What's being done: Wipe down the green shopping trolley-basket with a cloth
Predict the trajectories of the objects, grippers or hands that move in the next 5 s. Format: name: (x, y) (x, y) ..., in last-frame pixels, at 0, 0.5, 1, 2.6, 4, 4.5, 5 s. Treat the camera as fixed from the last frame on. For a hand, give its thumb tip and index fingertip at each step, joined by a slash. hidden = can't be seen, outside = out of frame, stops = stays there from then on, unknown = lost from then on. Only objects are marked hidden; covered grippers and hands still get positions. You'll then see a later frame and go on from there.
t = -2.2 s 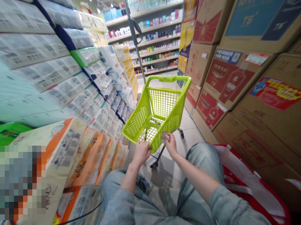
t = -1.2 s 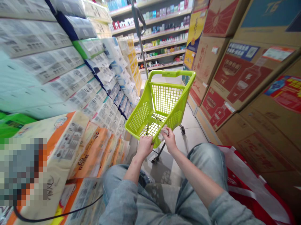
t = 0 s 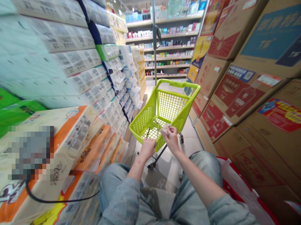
small greyish cloth: (165, 130) (174, 119) (171, 122) (166, 124) (169, 119) (169, 119) (167, 133)
left hand: (153, 146)/(155, 145) (153, 147)/(155, 146) (154, 146)/(156, 145) (158, 143)/(157, 143) (160, 142)/(159, 140) (153, 142)/(154, 137) (156, 144)/(155, 142)
right hand: (164, 131)/(163, 128) (171, 118)/(171, 119) (169, 121)/(168, 123) (165, 124)/(164, 126) (167, 119)/(167, 121) (167, 120)/(167, 121) (164, 134)/(162, 133)

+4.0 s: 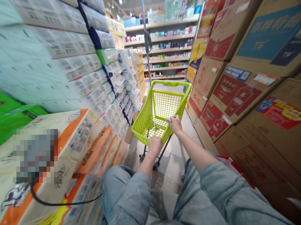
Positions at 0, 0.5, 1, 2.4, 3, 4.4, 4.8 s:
green shopping trolley: (160, 115) (161, 116) (162, 116) (154, 114) stops
small greyish cloth: (169, 120) (170, 120) (167, 133) (171, 134) (171, 137) (170, 146) (171, 143)
left hand: (161, 143)/(160, 140) (154, 143)/(155, 138) (157, 144)/(156, 143) (162, 139)/(162, 139) (160, 139)/(161, 138) (161, 141)/(161, 141) (163, 140)/(163, 139)
right hand: (167, 120)/(168, 122) (167, 121)/(167, 121) (165, 135)/(163, 134) (168, 132)/(169, 129) (169, 137)/(168, 134) (169, 147)/(169, 146) (173, 140)/(173, 138)

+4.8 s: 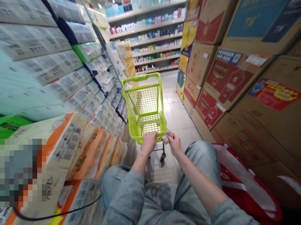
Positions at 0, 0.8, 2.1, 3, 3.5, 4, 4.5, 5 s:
small greyish cloth: (166, 138) hidden (167, 136) (169, 143) (168, 140) (163, 142) (161, 147) (161, 143)
left hand: (157, 135)/(158, 135) (147, 136)/(147, 137) (161, 137)/(161, 138) (158, 138)/(158, 136) (159, 138)/(159, 136) (158, 138)/(159, 135) stops

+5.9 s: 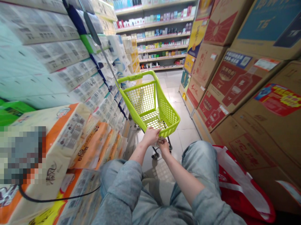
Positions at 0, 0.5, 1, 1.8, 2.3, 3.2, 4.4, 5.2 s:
small greyish cloth: (161, 142) (164, 140) (168, 141) (179, 118) (159, 128) (169, 126) (164, 127) (172, 127)
left hand: (159, 133)/(160, 133) (159, 133)/(160, 133) (159, 133)/(160, 133) (154, 128)/(156, 124) (153, 128)/(153, 130) (156, 129)/(155, 130) (160, 128)/(160, 125) (160, 127)/(160, 125)
right hand: (158, 141)/(161, 139) (164, 139)/(166, 137) (169, 140)/(170, 139) (180, 120)/(180, 116) (161, 132)/(157, 128) (170, 129)/(167, 126) (166, 129)/(165, 128) (174, 126)/(170, 126)

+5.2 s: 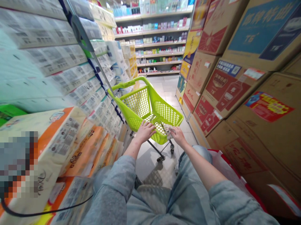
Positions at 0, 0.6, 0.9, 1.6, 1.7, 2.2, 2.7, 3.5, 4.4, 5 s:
green shopping trolley: (147, 112) (145, 113) (143, 114) (138, 114) (139, 114) (138, 114) (139, 114) (140, 115) (141, 113) (138, 114)
small greyish cloth: (169, 132) (172, 132) (172, 131) (183, 134) (175, 132) (174, 129) (179, 129) (175, 119) (177, 136) (178, 127)
left hand: (157, 132)/(156, 129) (163, 130)/(160, 129) stops
right hand: (170, 131)/(167, 131) (173, 135)/(171, 131) (173, 135)/(170, 133) (182, 132)/(181, 129) (177, 133)/(175, 131) (173, 129)/(173, 130) (179, 132)/(179, 127) (176, 118)/(176, 117) (178, 134)/(176, 131) (182, 127)/(178, 124)

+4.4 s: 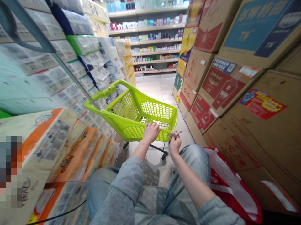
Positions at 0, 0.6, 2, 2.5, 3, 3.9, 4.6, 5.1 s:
green shopping trolley: (136, 113) (133, 114) (134, 113) (133, 114) (134, 115) (133, 117) (136, 118) (139, 120)
small greyish cloth: (173, 135) (174, 126) (170, 135) (166, 143) (163, 127) (162, 123) (170, 121) (150, 122)
left hand: (160, 129)/(158, 129) (159, 129)/(157, 129) (159, 129)/(157, 129) (159, 129)/(157, 129) (154, 130)/(157, 122) (136, 124)/(137, 124) (128, 124)/(128, 123) (130, 125)/(128, 125)
right hand: (174, 134)/(172, 130) (178, 126)/(174, 123) (171, 136)/(171, 134) (167, 142)/(167, 141) (165, 131)/(163, 126) (163, 125)/(163, 123) (172, 123)/(172, 122) (150, 123)/(153, 123)

